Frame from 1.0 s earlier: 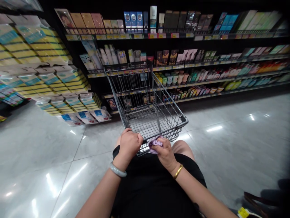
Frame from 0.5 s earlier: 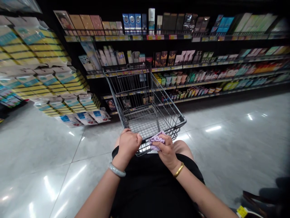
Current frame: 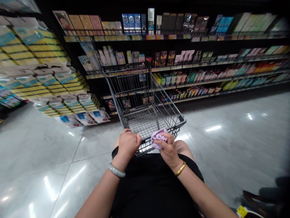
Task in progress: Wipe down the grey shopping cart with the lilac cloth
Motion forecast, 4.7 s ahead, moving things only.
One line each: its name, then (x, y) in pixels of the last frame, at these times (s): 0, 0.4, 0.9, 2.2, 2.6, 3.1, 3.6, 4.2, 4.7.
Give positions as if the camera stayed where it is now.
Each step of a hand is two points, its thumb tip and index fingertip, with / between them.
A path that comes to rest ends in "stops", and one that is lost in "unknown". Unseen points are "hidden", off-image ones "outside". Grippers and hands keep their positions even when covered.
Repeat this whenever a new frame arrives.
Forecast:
lilac cloth: (159, 138) (161, 138) (161, 138) (166, 133) (168, 129) (166, 131) (162, 132) (160, 138) (160, 138)
left hand: (139, 134)/(137, 142) (139, 134)/(137, 141) (139, 134)/(137, 141) (153, 132)/(147, 138) stops
right hand: (158, 141)/(155, 141) (162, 141)/(157, 140) (162, 141)/(157, 140) (165, 136)/(162, 133) (166, 133)/(163, 131) (166, 135)/(162, 132) (161, 137)/(157, 134) (160, 141)/(155, 139) (160, 142)/(156, 141)

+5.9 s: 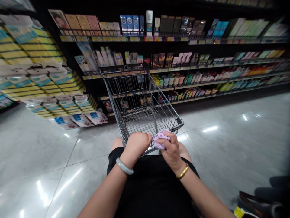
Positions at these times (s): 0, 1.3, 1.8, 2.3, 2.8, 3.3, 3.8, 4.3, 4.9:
lilac cloth: (161, 139) (159, 139) (164, 136) (167, 134) (167, 135) (163, 137) (168, 134) (169, 134) (163, 134)
right hand: (161, 142)/(157, 141) (159, 142)/(155, 141) (163, 140)/(160, 138) (164, 138)/(162, 136) (164, 140)/(161, 137) (163, 141)/(160, 139) (166, 139)/(163, 135) (166, 138)/(164, 135) (162, 140)/(159, 137)

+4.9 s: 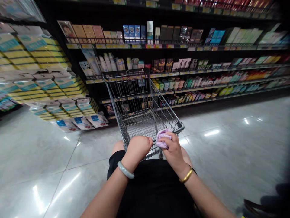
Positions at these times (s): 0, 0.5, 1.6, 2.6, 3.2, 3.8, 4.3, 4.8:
lilac cloth: (164, 138) (164, 137) (164, 136) (163, 136) (157, 140) (158, 138) (160, 136) (162, 135)

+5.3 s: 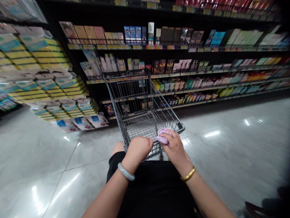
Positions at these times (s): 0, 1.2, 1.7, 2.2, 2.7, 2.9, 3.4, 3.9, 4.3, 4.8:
lilac cloth: (164, 136) (157, 140) (160, 137) (164, 137) (160, 138) (164, 134) (167, 137) (166, 140) (171, 142) (170, 143)
left hand: (151, 139)/(146, 146) (151, 141)/(147, 146) (151, 139)/(147, 146) (147, 139)/(142, 147) (144, 139)/(140, 146) (147, 138)/(144, 145) (159, 142)/(157, 146) (152, 138)/(149, 145) (158, 141)/(155, 147) (162, 145)/(159, 150)
right hand: (162, 141)/(159, 136) (159, 143)/(155, 139) (160, 142)/(157, 137) (164, 141)/(161, 135) (159, 143)/(155, 138) (165, 138)/(162, 133) (168, 141)/(164, 136) (166, 144)/(162, 139) (170, 146)/(167, 141) (168, 147)/(166, 142)

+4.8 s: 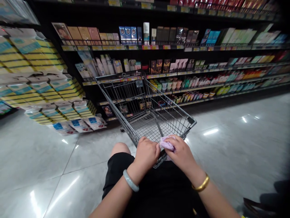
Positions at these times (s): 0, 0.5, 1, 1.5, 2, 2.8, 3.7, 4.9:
grey wire shopping cart: (144, 115) (144, 115) (143, 115) (140, 116) (136, 116) (132, 118) (131, 116) (130, 113)
lilac cloth: (167, 144) (160, 149) (162, 149) (161, 158) (163, 151) (162, 144) (162, 139) (162, 137)
left hand: (159, 146)/(156, 151) (147, 138)/(145, 145) (151, 141)/(148, 148) (151, 144)/(148, 151) (151, 144)/(147, 151) (153, 140)/(150, 146) (159, 141)/(156, 144) (151, 135)/(146, 137)
right hand: (165, 147)/(163, 143) (161, 153)/(156, 148) (162, 151)/(160, 147) (164, 161)/(159, 156) (164, 154)/(160, 150) (163, 146)/(160, 142) (165, 140)/(162, 136) (163, 139)/(160, 134)

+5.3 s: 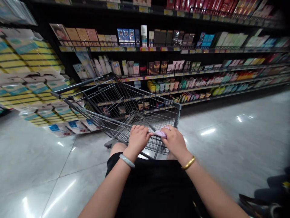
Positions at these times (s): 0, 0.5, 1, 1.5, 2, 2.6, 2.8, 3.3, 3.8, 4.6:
lilac cloth: (161, 133) (160, 130) (154, 128) (151, 127) (151, 129) (155, 137) (157, 142) (159, 144) (156, 143) (151, 143)
left hand: (153, 133)/(147, 135) (150, 132)/(147, 134) (149, 133)/(146, 134) (150, 132)/(146, 134) (148, 132)/(147, 135) (150, 132)/(147, 134) (150, 132)/(148, 134) (151, 132)/(148, 134) (151, 131)/(148, 133) (145, 130)/(145, 130)
right hand: (162, 135)/(160, 131) (161, 132)/(159, 127) (154, 132)/(152, 126) (154, 130)/(151, 125) (153, 131)/(148, 125) (155, 147)/(151, 147) (156, 149)/(152, 149) (160, 149)/(156, 149) (156, 148)/(151, 149) (149, 148)/(146, 146)

